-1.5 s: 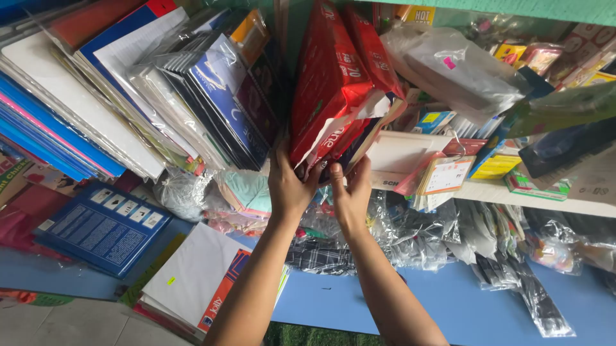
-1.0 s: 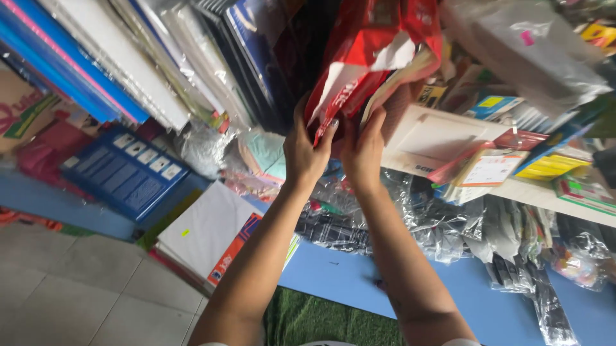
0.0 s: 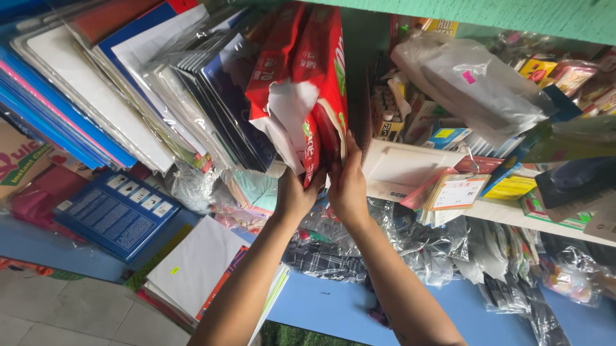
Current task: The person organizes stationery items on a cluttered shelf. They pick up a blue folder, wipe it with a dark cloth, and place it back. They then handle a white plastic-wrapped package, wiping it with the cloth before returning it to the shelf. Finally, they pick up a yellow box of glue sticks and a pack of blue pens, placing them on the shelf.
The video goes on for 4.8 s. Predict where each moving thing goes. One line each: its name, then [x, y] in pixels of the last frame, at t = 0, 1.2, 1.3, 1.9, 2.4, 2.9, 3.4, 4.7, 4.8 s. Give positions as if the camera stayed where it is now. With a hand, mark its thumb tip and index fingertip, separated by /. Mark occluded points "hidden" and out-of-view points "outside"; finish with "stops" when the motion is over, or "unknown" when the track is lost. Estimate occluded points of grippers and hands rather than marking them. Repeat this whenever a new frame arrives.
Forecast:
red torn-open paper reams: [303, 91] [355, 106] [357, 110] [343, 110] [344, 113] [355, 151] stops
stack of white and orange Oslo paper packs: [199, 274] [199, 274] [199, 274] [199, 274] [199, 274] [199, 274] [214, 296] [206, 296] [208, 293]
left hand: [322, 169]/[310, 157] [357, 189]/[306, 127] [353, 190]/[303, 125] [336, 182]/[310, 157] [332, 177]/[302, 149] [223, 283]/[191, 274] [229, 343]/outside [208, 343]/[190, 338] [217, 345]/[199, 338]
right hand: [337, 162]/[354, 134] [343, 201]/[389, 166] [346, 208]/[391, 174] [333, 199]/[359, 168] [324, 205]/[359, 171] [314, 294]/[326, 264] [270, 319]/[287, 304] [300, 301]/[302, 299] [297, 286]/[304, 281]

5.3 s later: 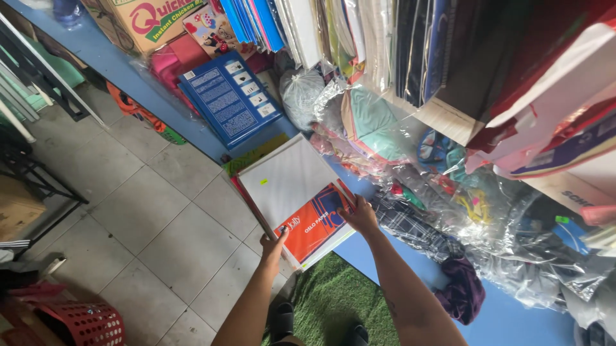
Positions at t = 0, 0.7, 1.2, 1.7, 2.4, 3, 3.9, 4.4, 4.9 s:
stack of white and orange Oslo paper packs: [294, 197] [304, 208] [351, 263] outside outside outside hidden hidden hidden
dark purple cloth: [462, 288] [462, 288] [462, 288] [462, 288] [462, 288] [462, 288] [461, 269] [395, 266] [389, 214]
left hand: [288, 229]/[263, 234] [275, 226]/[269, 223] unknown
right hand: [337, 208]/[356, 194] [338, 229]/[337, 231] [366, 319]/[369, 292] outside outside outside [486, 279]/[503, 272] [404, 266]/[416, 253] [383, 206]/[405, 195]

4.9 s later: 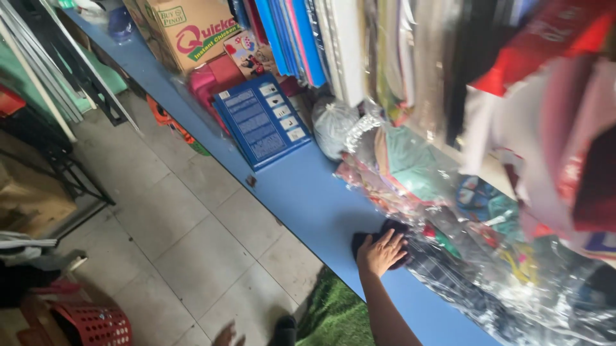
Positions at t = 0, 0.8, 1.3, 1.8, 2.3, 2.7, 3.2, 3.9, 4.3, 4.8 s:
dark purple cloth: [380, 244] [255, 203] [292, 219] [388, 330] outside outside stops
blue and yellow carbon paper pack in plastic wrap: [262, 120] [257, 116] [253, 126] [303, 212] [331, 212] [347, 211] [363, 211] [363, 211] [344, 240] [334, 241]
blue and yellow carbon paper folder with price sticker: hidden hidden hidden [291, 178] [348, 237] [349, 245] [338, 249] [345, 272] [389, 336] outside
right hand: [370, 235]/[394, 226] [258, 225]/[248, 211] [294, 228]/[292, 216] [404, 326]/[394, 312] outside [454, 335]/[469, 322] [389, 282]/[401, 279] [382, 319]/[381, 311] outside outside

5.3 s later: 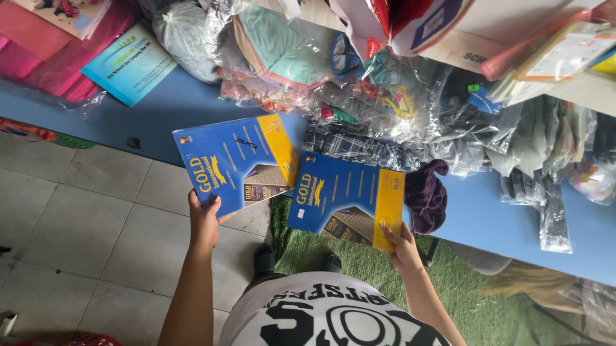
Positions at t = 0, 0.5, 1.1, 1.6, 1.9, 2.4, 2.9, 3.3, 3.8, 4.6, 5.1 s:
blue and yellow carbon paper pack in plastic wrap: [237, 163] [241, 160] [221, 150] stops
blue and yellow carbon paper folder with price sticker: [346, 201] [345, 200] [312, 183] [314, 185] [325, 174] [334, 169] [331, 172] [336, 181] [332, 182] [326, 180] [313, 168]
left hand: [218, 197]/[206, 185] [218, 195]/[206, 182] [238, 193]/[245, 202] [262, 206]/[253, 199] [263, 200]/[251, 178] [260, 201]/[248, 182] [264, 229]/[264, 231] [248, 240]/[251, 239] [232, 237]/[246, 241] [211, 234]/[227, 240] [240, 207]/[221, 184]
right hand: [387, 229]/[389, 218] [383, 231]/[388, 216] [350, 209]/[355, 199] [343, 219]/[351, 209] [352, 211]/[367, 198] [364, 203]/[403, 176] [369, 214]/[404, 172] [392, 211]/[417, 170] [387, 203]/[418, 167] [403, 197]/[410, 162] [372, 205]/[384, 178]

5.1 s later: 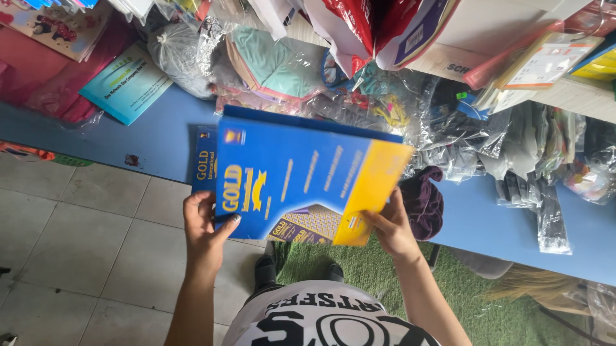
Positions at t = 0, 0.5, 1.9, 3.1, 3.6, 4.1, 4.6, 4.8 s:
red torn-open paper reams: [373, 33] [373, 33] [373, 33] [373, 33] outside outside outside outside
blue and yellow carbon paper folder with price sticker: [308, 180] [296, 217] [262, 179] [265, 192] [257, 160] [243, 110] [221, 25] outside
left hand: [237, 221]/[217, 200] [243, 230]/[230, 206] [228, 210]/[215, 195] [243, 250]/[234, 238] unknown
right hand: [369, 214]/[379, 186] [349, 218]/[348, 201] [303, 191]/[311, 179] [323, 174]/[337, 138] outside outside outside outside

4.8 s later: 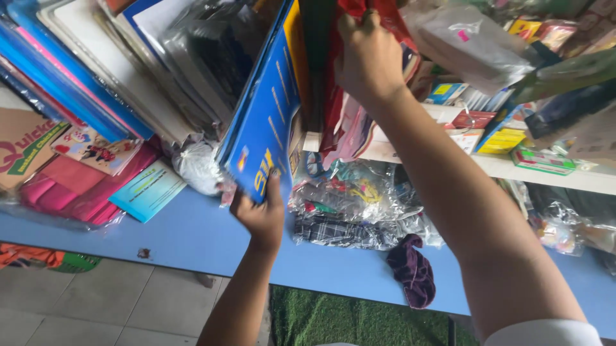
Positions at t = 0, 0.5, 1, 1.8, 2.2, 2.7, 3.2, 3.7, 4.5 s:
red torn-open paper reams: [361, 86] [366, 77] [365, 78] [362, 63] [362, 74] [364, 72] [369, 64] [372, 75] [372, 75]
blue and yellow carbon paper folder with price sticker: [265, 111] [329, 54] [333, 49] [331, 39] [331, 46] [331, 49] [330, 48] [334, 70] [334, 70]
white plastic-wrapped package with pink sticker: [469, 45] [469, 45] [469, 45] [469, 45] [469, 45] [469, 45] [469, 45] [468, 35] [463, 83]
left hand: [272, 174]/[262, 170] [318, 102]/[316, 83] [328, 100]/[316, 82] [328, 101]/[312, 69] [328, 101]/[314, 69] [326, 109]/[310, 74] [321, 132]/[295, 92] [330, 208]/[316, 183] [412, 190]/[398, 156]
right hand: [346, 54]/[349, 27] [347, 60]/[351, 34] [344, 66]/[354, 30] [389, 108]/[404, 92] [332, 149]/[353, 134] [335, 160]/[356, 143] [382, 179]/[394, 158] [491, 60]/[473, 65] [439, 149]/[439, 136]

